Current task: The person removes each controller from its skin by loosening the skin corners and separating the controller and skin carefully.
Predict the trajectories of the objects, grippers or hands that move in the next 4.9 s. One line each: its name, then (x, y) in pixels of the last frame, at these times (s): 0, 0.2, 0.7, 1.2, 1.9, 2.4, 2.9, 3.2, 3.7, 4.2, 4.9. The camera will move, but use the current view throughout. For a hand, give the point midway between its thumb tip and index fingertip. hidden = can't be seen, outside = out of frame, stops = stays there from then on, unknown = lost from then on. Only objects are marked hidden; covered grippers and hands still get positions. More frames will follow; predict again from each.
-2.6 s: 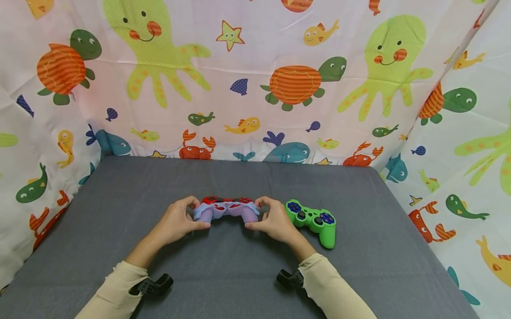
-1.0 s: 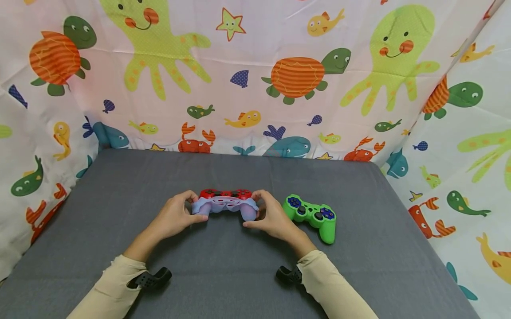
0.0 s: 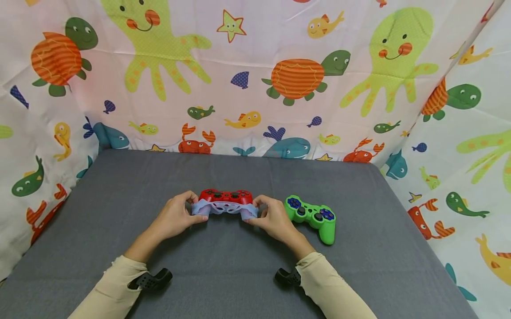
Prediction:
left hand: (206, 210) (206, 210) (205, 209) (205, 211) (206, 212) (206, 213) (207, 214) (207, 215) (213, 218) (213, 212) (203, 196)

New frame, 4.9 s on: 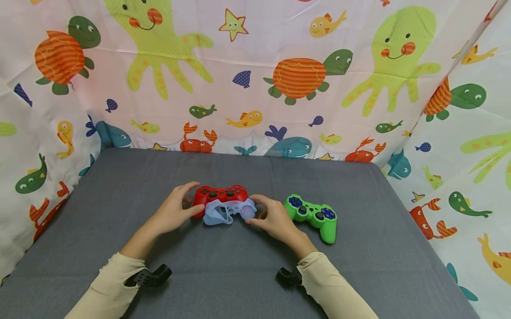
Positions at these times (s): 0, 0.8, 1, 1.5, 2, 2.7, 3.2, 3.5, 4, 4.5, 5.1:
red game controller: (220, 194) (221, 195) (222, 196) (222, 196) (221, 196) (220, 193) (204, 185) (198, 183) (190, 183) (185, 184) (185, 184)
left hand: (205, 195) (206, 198) (207, 199) (207, 200) (206, 199) (205, 195) (190, 186) (182, 183) (175, 181) stops
right hand: (250, 209) (249, 210) (250, 212) (251, 215) (252, 218) stops

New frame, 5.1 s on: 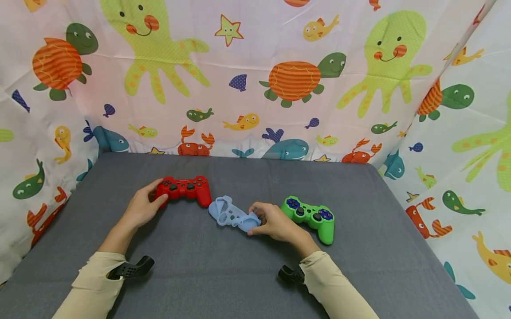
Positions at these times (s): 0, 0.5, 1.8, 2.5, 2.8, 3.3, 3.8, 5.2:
translucent light blue controller skin: (234, 216) (234, 216) (237, 219) (233, 208) (234, 206) (233, 205) (234, 200) (229, 203)
left hand: (169, 186) (186, 184) (220, 208) (212, 211) (213, 209) (214, 203) (210, 207) (211, 197)
right hand: (250, 223) (250, 223) (252, 219) (255, 199) (260, 205) (258, 199) (262, 198) (251, 197)

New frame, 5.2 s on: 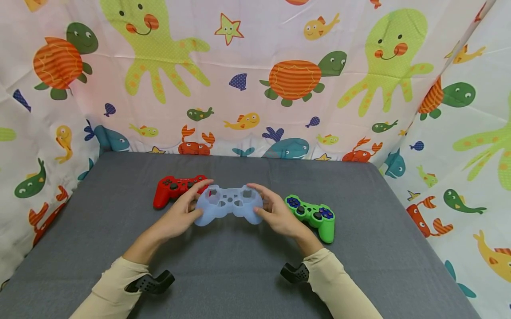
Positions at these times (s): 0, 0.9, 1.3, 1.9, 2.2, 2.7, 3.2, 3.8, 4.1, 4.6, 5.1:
translucent light blue controller skin: (229, 202) (229, 204) (226, 203) (215, 210) (209, 214) (193, 224) (177, 231) (164, 234) (157, 235) (145, 237) (131, 239)
left hand: (212, 196) (212, 199) (212, 199) (199, 206) (192, 210) (176, 217) (162, 222) (148, 223) (141, 224) (129, 225) (116, 228)
right hand: (252, 196) (251, 198) (250, 199) (240, 206) (234, 209) (219, 218) (205, 225) (193, 227) (187, 229) (176, 232) (162, 234)

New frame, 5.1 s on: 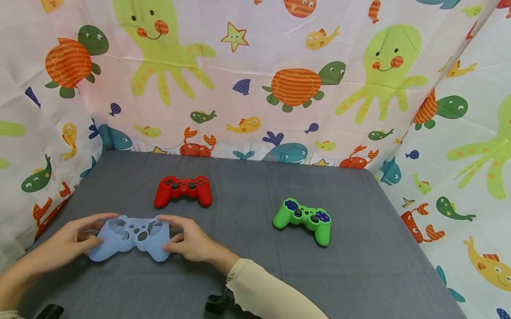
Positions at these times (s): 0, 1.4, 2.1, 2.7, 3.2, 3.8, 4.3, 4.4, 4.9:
translucent light blue controller skin: (133, 236) (111, 233) stops
left hand: (118, 225) (99, 221) (97, 224) (93, 213) (108, 199) (143, 186) (167, 181) (168, 181) (170, 187)
right hand: (164, 232) (143, 232) (143, 230) (153, 226) (180, 212) (210, 192) (209, 186) stops

